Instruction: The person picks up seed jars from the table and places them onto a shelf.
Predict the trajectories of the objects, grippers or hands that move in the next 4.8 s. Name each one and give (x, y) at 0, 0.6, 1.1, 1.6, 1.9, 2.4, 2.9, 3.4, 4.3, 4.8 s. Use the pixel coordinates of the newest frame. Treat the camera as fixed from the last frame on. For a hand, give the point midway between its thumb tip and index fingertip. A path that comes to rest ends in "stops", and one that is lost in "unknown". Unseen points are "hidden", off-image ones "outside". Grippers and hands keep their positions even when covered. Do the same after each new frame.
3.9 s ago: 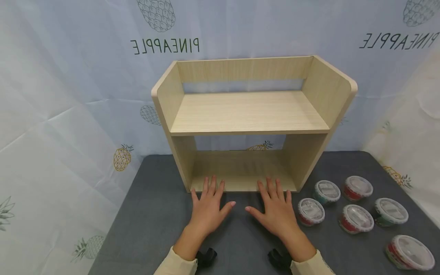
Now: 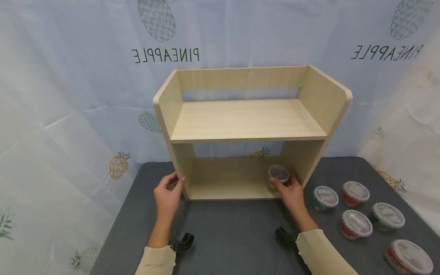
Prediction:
right hand: (278, 177) (279, 173) (279, 173) (280, 175) (283, 181) (322, 203) (423, 235) (427, 249) (416, 255) (403, 249)

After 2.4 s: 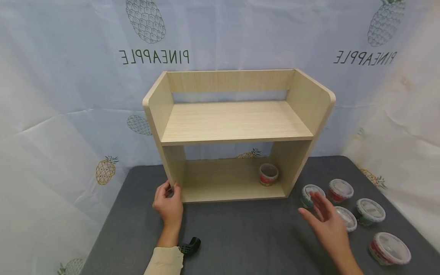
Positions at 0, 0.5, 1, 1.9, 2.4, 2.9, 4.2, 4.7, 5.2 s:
red-labeled seed jar with clear lid: (389, 250) (389, 250) (389, 250) (390, 249) (390, 249) (390, 249) (280, 198) (236, 181) (230, 174)
right hand: (311, 201) (402, 227) (406, 241) (397, 247) (385, 242) (385, 243) (281, 196) (234, 182) (228, 174)

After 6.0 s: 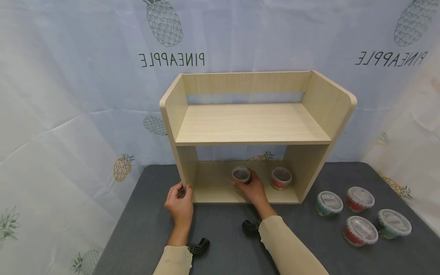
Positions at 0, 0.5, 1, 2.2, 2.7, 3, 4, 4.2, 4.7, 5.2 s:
right hand: (240, 176) (240, 177) (240, 177) (241, 179) (254, 192) (272, 205) (379, 222) (372, 224) (367, 229) (367, 229)

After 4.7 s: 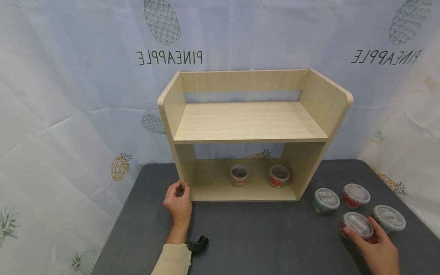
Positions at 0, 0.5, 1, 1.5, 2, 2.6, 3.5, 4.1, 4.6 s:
red-labeled seed jar with clear lid: (356, 227) (357, 227) (357, 227) (357, 227) (357, 227) (357, 227) (348, 226) (255, 203) (214, 185)
right hand: (363, 225) (363, 225) (362, 224) (361, 224) (361, 225) (361, 226) (349, 222) (253, 203) (211, 186)

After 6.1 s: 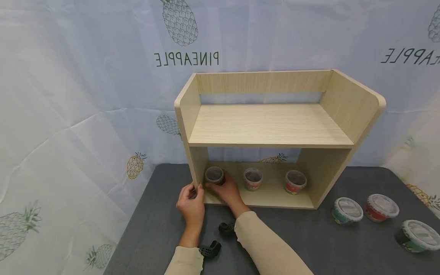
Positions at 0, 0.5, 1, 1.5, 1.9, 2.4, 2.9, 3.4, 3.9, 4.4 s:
right hand: (213, 177) (217, 183) (246, 207) (345, 211) outside outside (431, 236) (426, 234) (425, 235) (430, 234)

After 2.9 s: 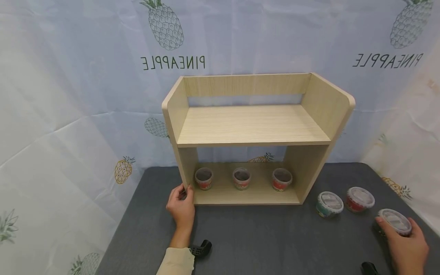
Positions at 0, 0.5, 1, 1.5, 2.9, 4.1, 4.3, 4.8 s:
green-labeled seed jar with clear lid: (393, 223) (393, 223) (393, 224) (395, 224) (347, 137) (299, 107) stops
right hand: (404, 223) (399, 222) (398, 223) (402, 221) (349, 131) (302, 95) stops

